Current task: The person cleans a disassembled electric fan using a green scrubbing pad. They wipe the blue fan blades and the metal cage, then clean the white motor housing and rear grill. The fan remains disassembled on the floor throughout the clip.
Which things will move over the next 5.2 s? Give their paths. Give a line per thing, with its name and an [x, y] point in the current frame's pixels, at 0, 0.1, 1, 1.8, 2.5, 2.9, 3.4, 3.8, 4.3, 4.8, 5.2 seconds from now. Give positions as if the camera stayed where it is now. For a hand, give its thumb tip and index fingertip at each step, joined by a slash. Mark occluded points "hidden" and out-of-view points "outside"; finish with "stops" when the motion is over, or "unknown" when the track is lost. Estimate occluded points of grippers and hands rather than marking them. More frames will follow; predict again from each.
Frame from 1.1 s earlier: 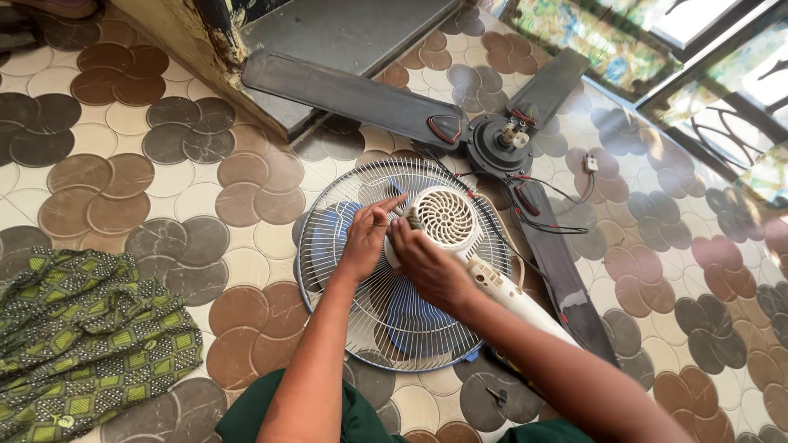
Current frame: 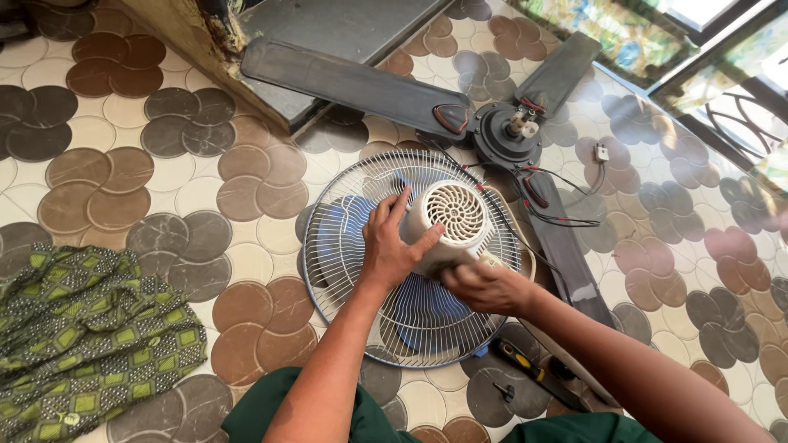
green scrubbing pad: [448, 267] [447, 263] [440, 267] [488, 218] [497, 209] [471, 259] [482, 195] [479, 195] [459, 171] [427, 205] [400, 233]
left hand: [442, 231]/[406, 188] [441, 230]/[405, 188] [437, 223]/[412, 182] [450, 234]/[421, 184] [451, 233]/[422, 183] [451, 233]/[422, 185] [446, 238]/[419, 189] [447, 238]/[415, 186] [453, 240]/[404, 184] [465, 240]/[373, 228] [436, 251]/[382, 228]
right hand: [465, 288]/[449, 277] [470, 284]/[459, 269] [451, 288]/[434, 273] [486, 227]/[493, 231] [493, 226]/[494, 219] [463, 258]/[466, 256] [484, 215]/[477, 199] [474, 219]/[469, 205] [466, 175]/[462, 169] [384, 190]/[402, 188] [360, 241]/[388, 228]

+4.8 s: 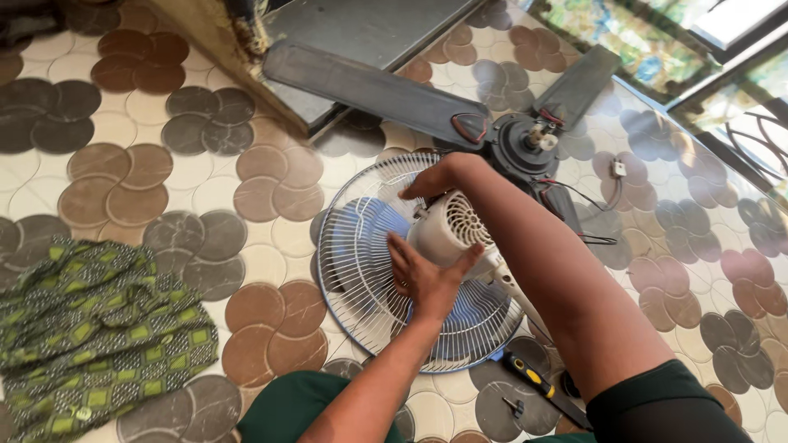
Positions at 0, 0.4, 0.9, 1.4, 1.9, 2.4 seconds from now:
green scrubbing pad: [440, 214] [413, 241] [487, 277] [567, 315] [530, 258] [565, 293]
left hand: [478, 250]/[386, 236] [449, 260]/[395, 236] [393, 237]/[380, 201] [514, 242]/[497, 205] [498, 249]/[506, 219] [499, 242]/[498, 213]
right hand: [398, 198]/[415, 197] [373, 248]/[400, 236] [425, 296]/[417, 271] [537, 331]/[582, 308] [488, 305]/[517, 265] [516, 310]/[561, 287]

